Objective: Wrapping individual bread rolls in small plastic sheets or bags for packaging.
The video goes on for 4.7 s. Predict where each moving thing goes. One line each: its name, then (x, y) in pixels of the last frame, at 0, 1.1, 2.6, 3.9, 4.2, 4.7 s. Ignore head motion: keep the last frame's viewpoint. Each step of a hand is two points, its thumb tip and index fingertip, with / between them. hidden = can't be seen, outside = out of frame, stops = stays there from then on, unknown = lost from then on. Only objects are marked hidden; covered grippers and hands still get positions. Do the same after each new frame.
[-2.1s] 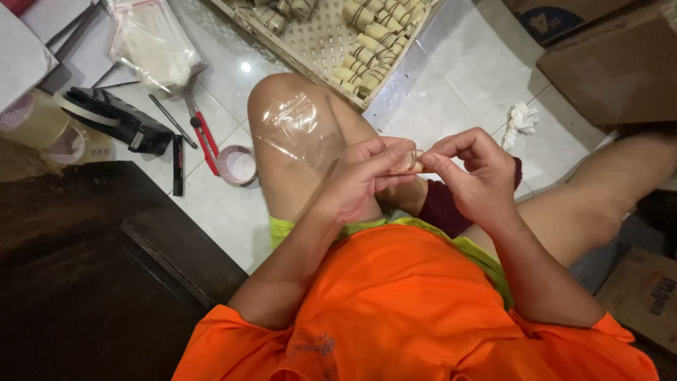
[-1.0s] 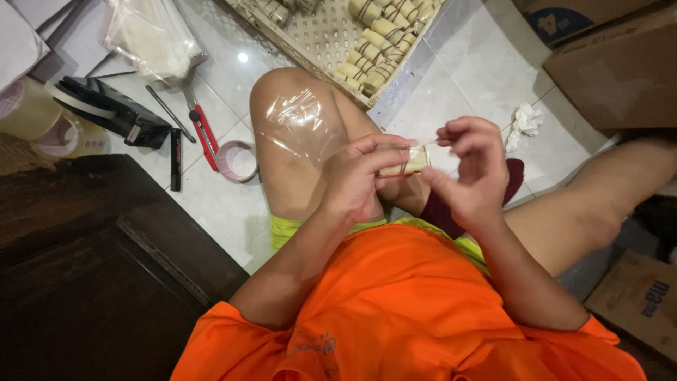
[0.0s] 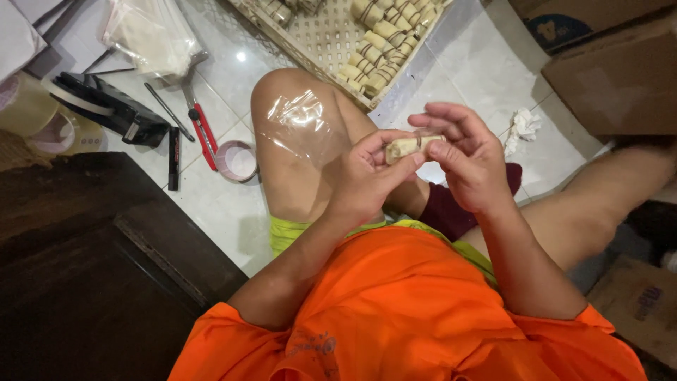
striped bread roll: hidden hidden (436, 94) (412, 146) stops
small clear plastic bag: (297, 122) (296, 118) (367, 147) (399, 176) (401, 179) (418, 172)
left hand: (423, 159)/(414, 136) (280, 99)/(252, 66) (357, 107)/(364, 94) (386, 132)/(409, 123) (388, 129)/(411, 124) (406, 136)/(412, 122)
right hand: (427, 143)/(432, 108) (322, 80)/(329, 72) (436, 106)/(432, 69) (417, 162)/(408, 99) (408, 166)/(409, 103) (421, 169)/(422, 157)

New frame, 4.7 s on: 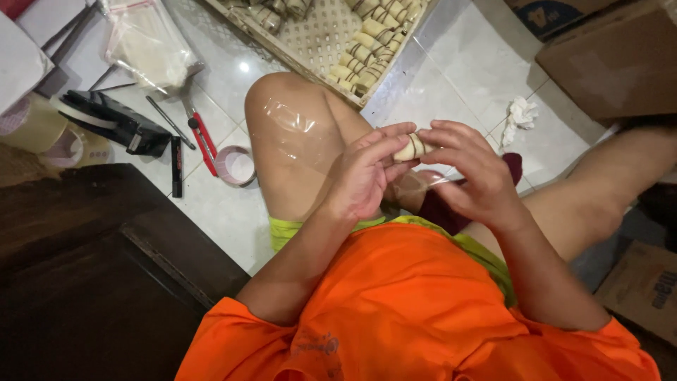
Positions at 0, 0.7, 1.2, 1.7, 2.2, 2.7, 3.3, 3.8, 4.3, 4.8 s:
striped bread roll: (413, 147) (414, 150) (407, 154) (418, 149) (387, 133) (345, 28) hidden hidden hidden hidden
small clear plastic bag: (419, 173) (416, 151) (412, 149) (416, 149) (387, 133) (345, 28) hidden hidden hidden hidden
small clear plastic bag: (292, 127) (292, 127) (292, 127) (292, 127) (292, 127) (292, 127) (292, 127) (274, 77) (278, 87) (287, 102)
left hand: (405, 138)/(411, 125) (420, 151)/(415, 136) (409, 144)/(409, 129) (411, 148)/(410, 139) (390, 143)/(386, 128) (263, 97)/(249, 71) (207, 87)/(202, 78) (262, 96)/(257, 69) (252, 71)/(260, 65) (261, 75)/(274, 72)
right hand: (421, 170)/(422, 157) (422, 151)/(422, 129) (405, 175)/(418, 151) (411, 159)/(421, 140) (396, 138)/(390, 111) (365, 36)/(356, 5) (304, 137)/(309, 102) (295, 93)/(302, 57) (338, 10)/(332, 3) outside

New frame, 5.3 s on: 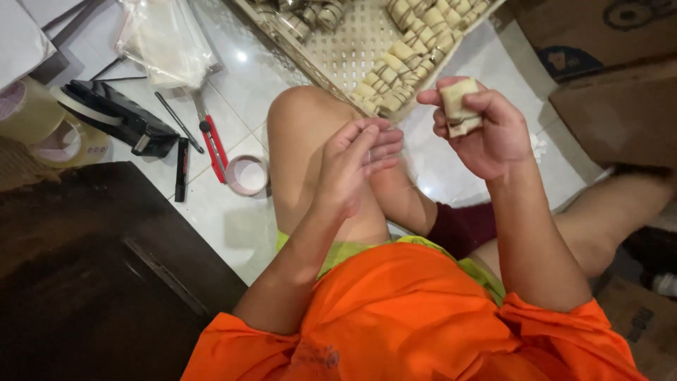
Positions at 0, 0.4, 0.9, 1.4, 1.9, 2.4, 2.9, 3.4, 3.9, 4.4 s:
striped bread roll: (460, 107) (465, 175) (466, 192) (465, 190) (465, 207) (457, 207) (460, 206) (462, 205) (461, 197) (454, 191)
small clear plastic bag: (381, 157) (419, 189) (446, 213) (452, 211) (457, 207) (451, 203) (465, 202) (457, 201) (454, 192) (447, 188)
left hand: (370, 129)/(384, 123) (422, 154)/(436, 146) (457, 166)/(467, 162) (465, 189)/(460, 167) (475, 198)/(471, 185) (472, 212)/(469, 189) (462, 201)/(460, 184) (466, 197)/(458, 184) (466, 209)/(457, 186) (448, 170)/(435, 164)
right hand: (474, 102)/(445, 82) (460, 188)/(462, 158) (456, 204)/(468, 174) (497, 209)/(525, 179) (481, 211)/(498, 214) (474, 208)/(474, 189) (496, 206)/(526, 192) (459, 213)/(474, 194) (473, 206)/(498, 159) (465, 207)/(493, 178)

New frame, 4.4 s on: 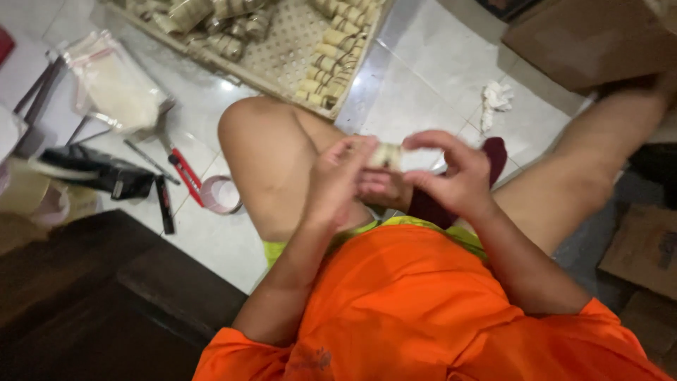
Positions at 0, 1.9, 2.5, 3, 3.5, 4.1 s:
bunch of clear self-seal bags: hidden (147, 65) (408, 153) (417, 164) (426, 164) (430, 166)
left hand: (369, 139)/(365, 138) (140, 86)/(86, 47) (399, 154)/(406, 141) (418, 160)/(429, 142) (421, 170)/(421, 156) (434, 176)/(426, 160)
right hand: (401, 170)/(415, 134) (510, 118)/(502, 126) (424, 165)/(422, 151) (440, 175)/(438, 163) (454, 167)/(461, 146) (451, 168)/(455, 146)

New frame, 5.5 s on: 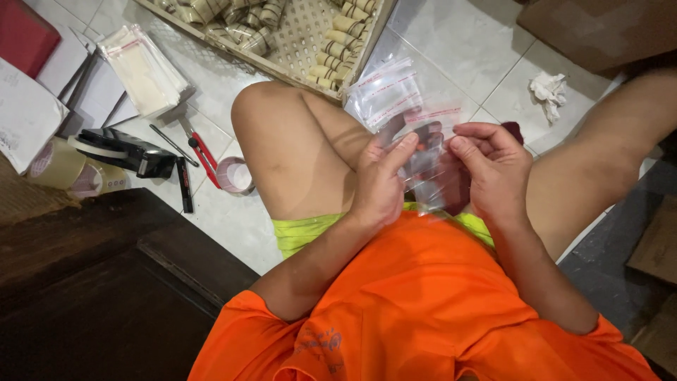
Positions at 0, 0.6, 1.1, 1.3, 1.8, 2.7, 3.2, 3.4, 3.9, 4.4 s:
bunch of clear self-seal bags: (410, 132) (408, 132) (401, 127) (404, 127) (407, 123) (434, 152) (427, 160) (441, 164) (437, 154) (442, 158)
left hand: (418, 135)/(411, 116) (401, 131)/(402, 125) (395, 122)/(392, 131) (400, 127)/(400, 129) (434, 156)/(420, 154) (434, 178)/(431, 170) (435, 183)/(438, 169) (435, 180)/(434, 171) (439, 188)/(445, 166) (440, 190)/(446, 162)
right hand: (454, 137)/(461, 125) (451, 139)/(457, 126) (453, 136)/(458, 132) (449, 139)/(455, 128) (447, 142)/(456, 127) (506, 138)/(497, 129) (451, 163)/(451, 159) (504, 134)/(504, 130) (463, 165)/(462, 150) (472, 168)/(475, 149)

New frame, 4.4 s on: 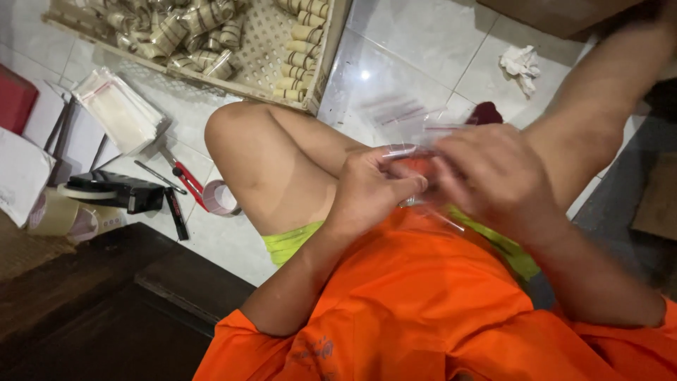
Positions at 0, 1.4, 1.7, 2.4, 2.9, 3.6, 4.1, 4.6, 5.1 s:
bunch of clear self-seal bags: (413, 153) (462, 138) (405, 118) (435, 123) (441, 123) (380, 65) (214, 127) (182, 163) (193, 161)
left hand: (418, 185)/(420, 155) (445, 186)/(457, 139) (419, 167)/(418, 118) (431, 163)/(435, 118) (444, 160)/(445, 115) (400, 102)/(380, 76) (205, 129)/(210, 116) (189, 154)/(170, 149) (157, 161)/(158, 157)
right hand: (443, 159)/(440, 140) (616, 92)/(619, 84) unknown

